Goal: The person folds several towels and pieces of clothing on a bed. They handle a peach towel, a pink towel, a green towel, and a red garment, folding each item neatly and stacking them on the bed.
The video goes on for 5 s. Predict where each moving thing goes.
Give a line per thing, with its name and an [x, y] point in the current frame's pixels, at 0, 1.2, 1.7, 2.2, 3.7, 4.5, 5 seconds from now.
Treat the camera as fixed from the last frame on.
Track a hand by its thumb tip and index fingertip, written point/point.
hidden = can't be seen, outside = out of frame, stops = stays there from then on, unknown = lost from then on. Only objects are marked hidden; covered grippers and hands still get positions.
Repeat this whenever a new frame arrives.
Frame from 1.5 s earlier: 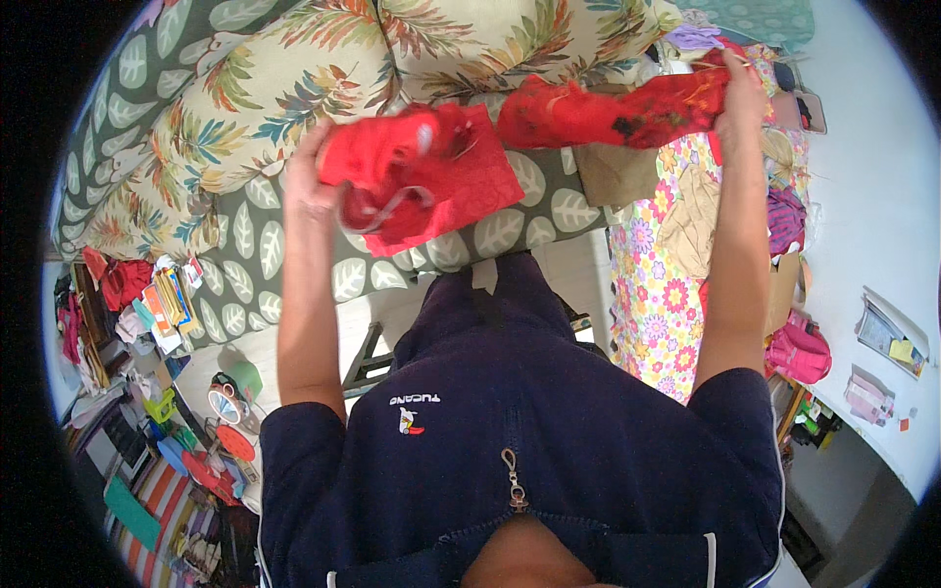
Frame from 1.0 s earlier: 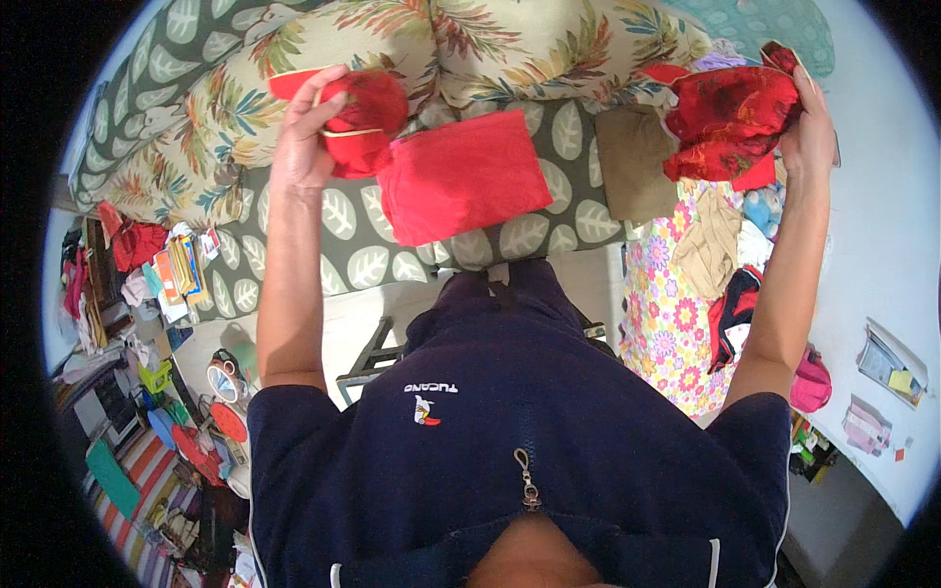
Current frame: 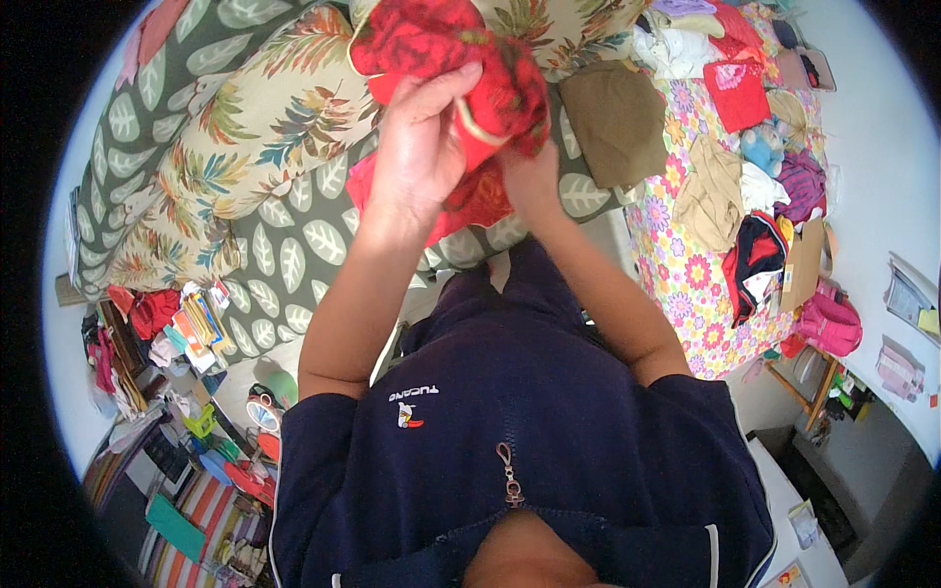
folded coral towel stack: [459, 198] [459, 198] [465, 200] [459, 193] [466, 185] outside hidden
red rose-print pillowcase: [463, 73] [649, 135] stops
red rose-print pillowcase with open zipper: [473, 169] [608, 91] stops
left hand: [450, 72]/[458, 53] [374, 233]/[352, 250] [383, 220]/[381, 230] [368, 202]/[387, 214] [369, 229]/[374, 214] outside unknown
right hand: [491, 136]/[512, 95] [514, 154]/[534, 146] [493, 145]/[500, 152] [490, 129]/[494, 146] [536, 151]/[525, 163] outside unknown

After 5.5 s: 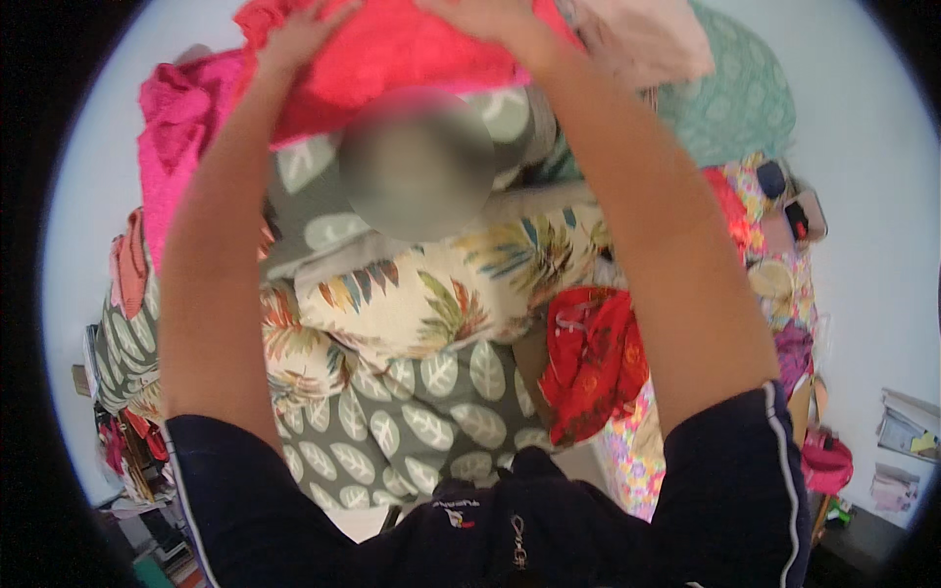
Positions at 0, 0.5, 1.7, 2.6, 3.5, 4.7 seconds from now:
red rose-print pillowcase: [603, 385] [603, 385] [537, 436] [554, 513] [439, 535] [460, 500]
left hand: [323, 29]/[343, 10] [340, 140]/[342, 121] [519, 437]/[523, 429] [538, 471]/[560, 456] [411, 550]/[422, 531] [434, 547]/[429, 540]
right hand: outside [588, 254]/[594, 230] [541, 493]/[529, 472] [594, 574]/[570, 550] [549, 489]/[533, 484] [438, 564]/[417, 544]

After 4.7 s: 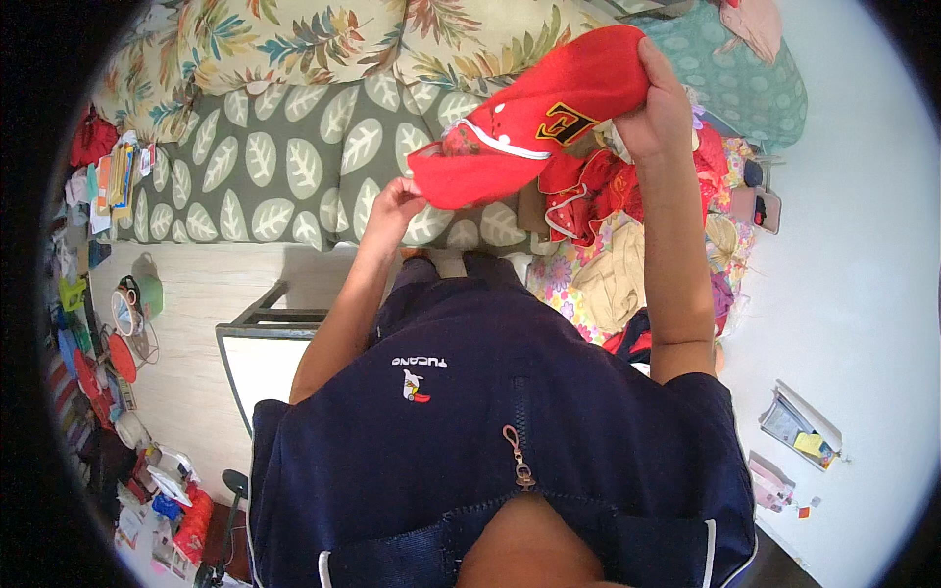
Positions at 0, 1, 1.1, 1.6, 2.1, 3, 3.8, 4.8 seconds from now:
red rose-print pillowcase: [529, 125] [487, 78] [488, 79] [508, 69] [487, 111] [478, 120] [512, 142] [585, 131]
left hand: [429, 204]/[431, 188] [466, 104]/[473, 102] [469, 109]/[476, 105] [525, 113]/[522, 98] [483, 110]/[492, 106] [470, 130]/[477, 131] [405, 186]/[407, 185] [451, 159]/[471, 181]
right hand: [649, 45]/[626, 32] [603, 1]/outside outside outside [509, 78]/[502, 83] [483, 93]/[503, 105] [594, 75]/[587, 94] [708, 73]/[660, 54]

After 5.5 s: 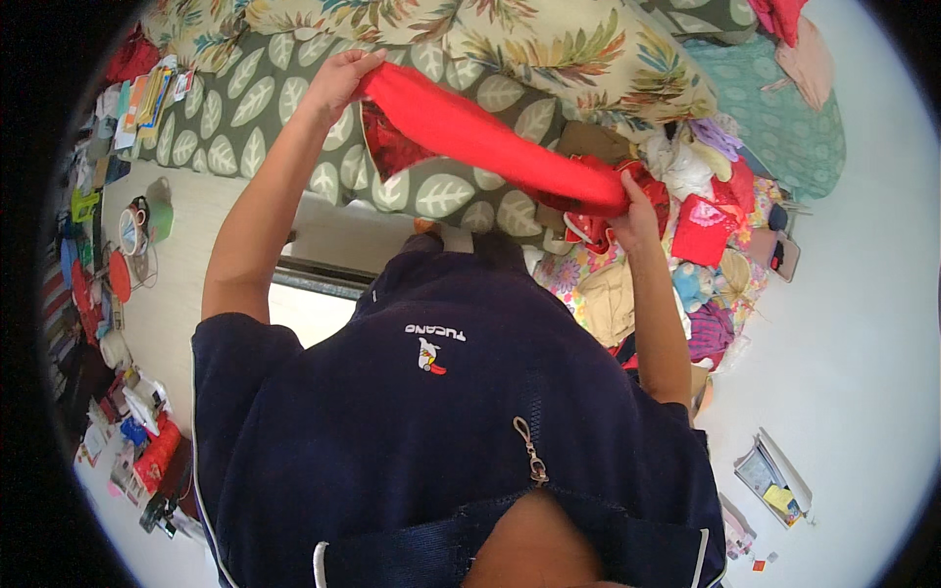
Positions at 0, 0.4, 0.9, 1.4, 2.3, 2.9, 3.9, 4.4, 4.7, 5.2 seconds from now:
red rose-print pillowcase: [485, 144] [498, 120] [515, 72] [480, 119] [466, 159] [466, 143] [468, 146] [469, 136] [464, 155] [455, 180]
left hand: [380, 54]/[382, 64] [348, 25]/[354, 29] outside [358, 144]/[360, 141] [386, 163]/[379, 142] [406, 102]/[401, 98] [420, 100]/[416, 96] [409, 79]/[407, 74] [383, 144]/[387, 141] [389, 170]/[377, 168]
right hand: [627, 172]/[610, 166] [652, 127]/[641, 129] [669, 80]/[662, 80] [584, 172]/[580, 170] [528, 168]/[533, 157] [552, 144]/[556, 140] [555, 139]/[559, 136] [557, 120]/[561, 115] [547, 185]/[544, 178] [527, 204]/[536, 206]

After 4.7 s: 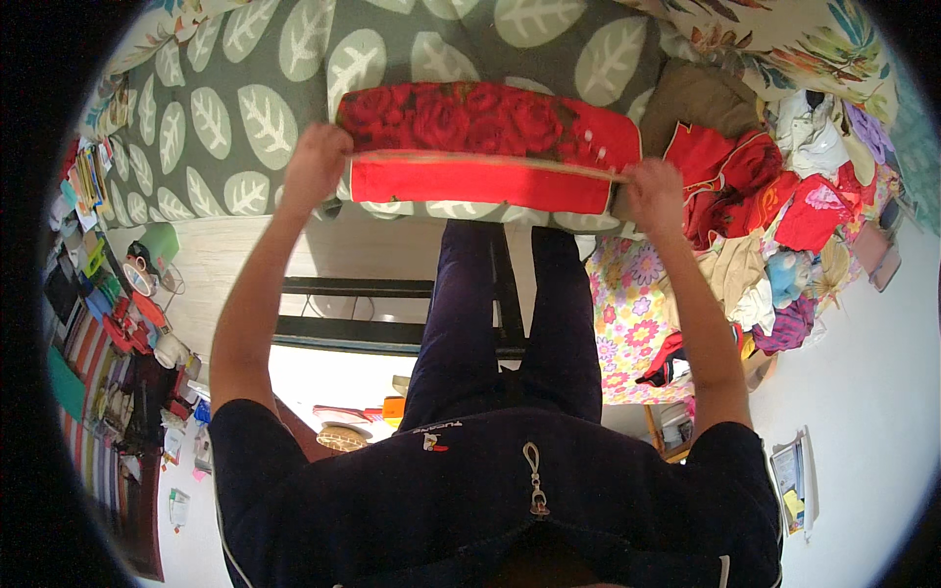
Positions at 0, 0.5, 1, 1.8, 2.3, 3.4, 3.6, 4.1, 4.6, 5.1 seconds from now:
red rose-print pillowcase: [485, 144] [481, 155] [481, 155] [553, 175] [748, 243] hidden hidden hidden hidden hidden
red rose-print pillowcase with open zipper: [723, 179] [723, 179] [723, 179] [723, 179] [723, 179] [723, 179] [723, 179] [725, 184] [736, 289] [798, 365]
left hand: [341, 154]/[346, 147] [375, 160]/[358, 156] [374, 168]/[364, 165] [558, 300]/[556, 245] [617, 326]/[638, 294] [521, 323]/[526, 326] [539, 299]/[542, 291] [594, 300]/[594, 296] [684, 229]/[670, 210] [693, 235]/[690, 175]
right hand: [634, 183]/[630, 171] [598, 183]/[611, 178] [589, 178]/[594, 169] [523, 283]/[568, 219] [810, 244]/[813, 204] [778, 206]/[771, 202] [708, 258]/[706, 259] [729, 201]/[724, 199] [779, 381]/[774, 336] [836, 456]/[846, 442]

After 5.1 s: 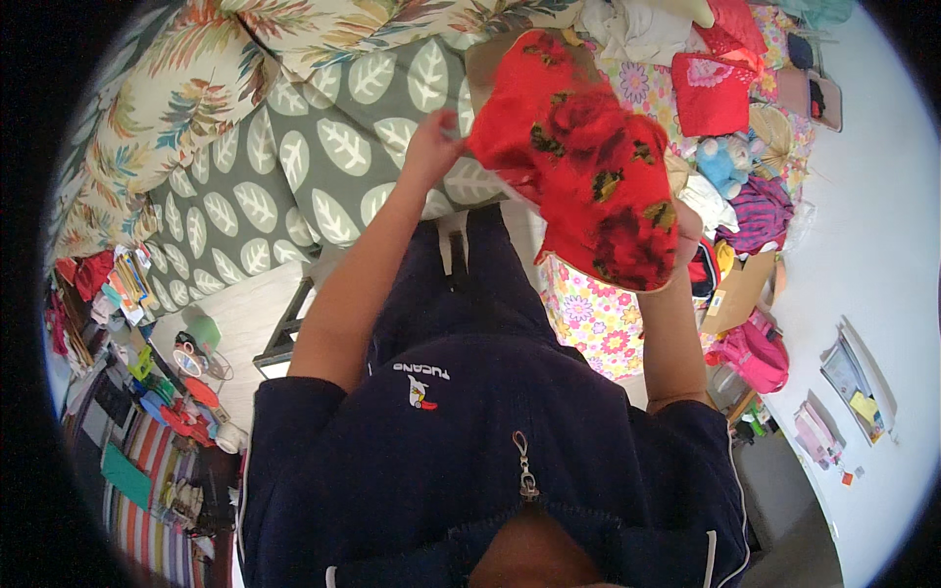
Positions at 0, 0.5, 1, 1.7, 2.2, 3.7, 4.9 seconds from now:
red rose-print pillowcase with open zipper: [581, 162] [554, 191] [365, 140] [321, 189] [319, 229] [327, 223] [280, 253]
left hand: [473, 143]/[457, 112] [395, 80]/outside [258, 131]/[292, 58] [277, 175]/[274, 146] [298, 197]/[294, 177] [269, 232]/[264, 217] [148, 276]/[149, 265]
right hand: [675, 197]/[640, 164] [872, 268]/[871, 193] [808, 41]/outside [501, 66]/[513, 46] [334, 192]/[325, 198] [354, 228]/[349, 217] [440, 159]/[416, 173]

